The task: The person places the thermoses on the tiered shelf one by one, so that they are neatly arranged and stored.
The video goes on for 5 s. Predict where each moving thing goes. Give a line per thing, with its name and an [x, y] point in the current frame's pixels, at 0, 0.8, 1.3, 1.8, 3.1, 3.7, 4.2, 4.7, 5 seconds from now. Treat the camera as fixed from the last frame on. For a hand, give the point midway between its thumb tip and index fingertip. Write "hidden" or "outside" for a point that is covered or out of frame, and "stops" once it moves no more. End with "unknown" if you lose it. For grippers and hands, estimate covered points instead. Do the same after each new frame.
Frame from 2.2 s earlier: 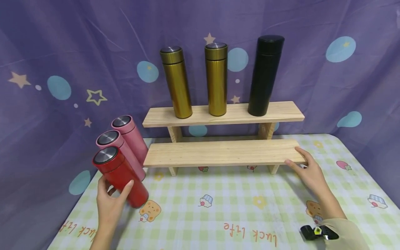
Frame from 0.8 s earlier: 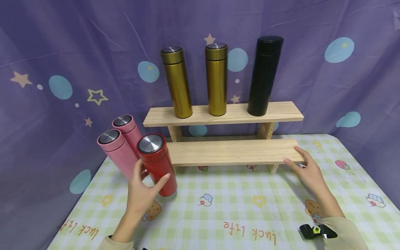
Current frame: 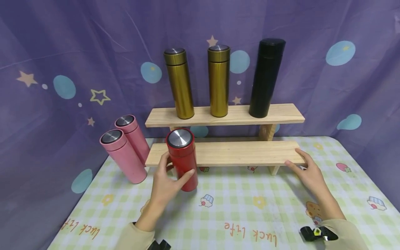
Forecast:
red thermos: [184, 160] [211, 156] [222, 151] [232, 146] [257, 132] [262, 128] [268, 128] [272, 127] [272, 129]
left hand: [180, 160] [207, 156] [219, 152] [228, 147] [252, 133] [257, 128] [262, 128] [266, 126] [267, 127]

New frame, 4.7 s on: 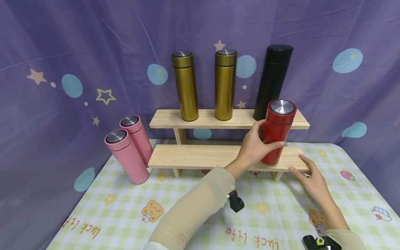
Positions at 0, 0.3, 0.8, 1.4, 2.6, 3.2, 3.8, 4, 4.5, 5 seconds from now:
left hand: [272, 131] [272, 131] [274, 131] [270, 133] [219, 151] [180, 156] [148, 166] [136, 166] [126, 164] [119, 161]

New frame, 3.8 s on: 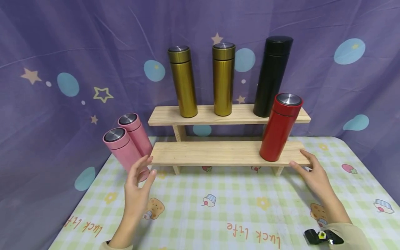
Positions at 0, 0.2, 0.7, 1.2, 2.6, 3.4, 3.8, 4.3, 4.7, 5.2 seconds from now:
pink thermos: [126, 154] [126, 154] [126, 154] [126, 154] [127, 155] [126, 155] [122, 158] [118, 156] [120, 152] [127, 149]
left hand: [147, 164] [135, 164] [125, 163] [118, 160] [124, 153] [122, 153] [119, 156] [116, 155] [118, 151] [126, 148]

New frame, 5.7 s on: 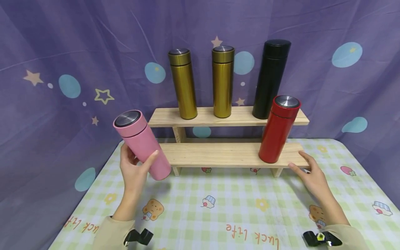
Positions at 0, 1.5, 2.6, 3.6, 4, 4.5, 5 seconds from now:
pink thermos: [143, 145] [173, 139] [192, 138] [205, 135] [210, 133] [217, 131] [223, 130]
left hand: [142, 145] [169, 139] [188, 137] [201, 134] [206, 133] [213, 129] [219, 129]

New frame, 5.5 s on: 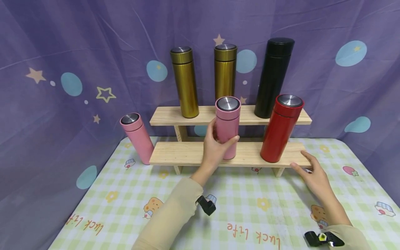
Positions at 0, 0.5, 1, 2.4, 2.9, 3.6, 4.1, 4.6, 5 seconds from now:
left hand: [223, 127] [224, 125] [225, 125] [204, 131] [186, 135] [158, 141] [143, 143] [133, 145] [130, 145]

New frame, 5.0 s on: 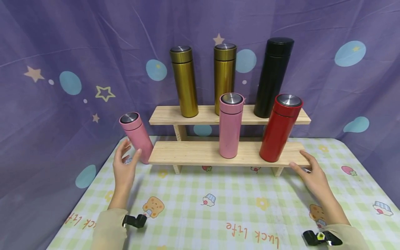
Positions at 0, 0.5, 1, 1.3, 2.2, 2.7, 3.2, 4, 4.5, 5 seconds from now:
pink thermos: [138, 138] [138, 138] [138, 138] [137, 137] [138, 137] [137, 137] [133, 136] [127, 131] [130, 131] [139, 132]
left hand: [129, 144] [129, 141] [131, 137] [132, 136] [134, 137] [134, 138] [129, 136] [125, 133] [128, 133] [136, 134]

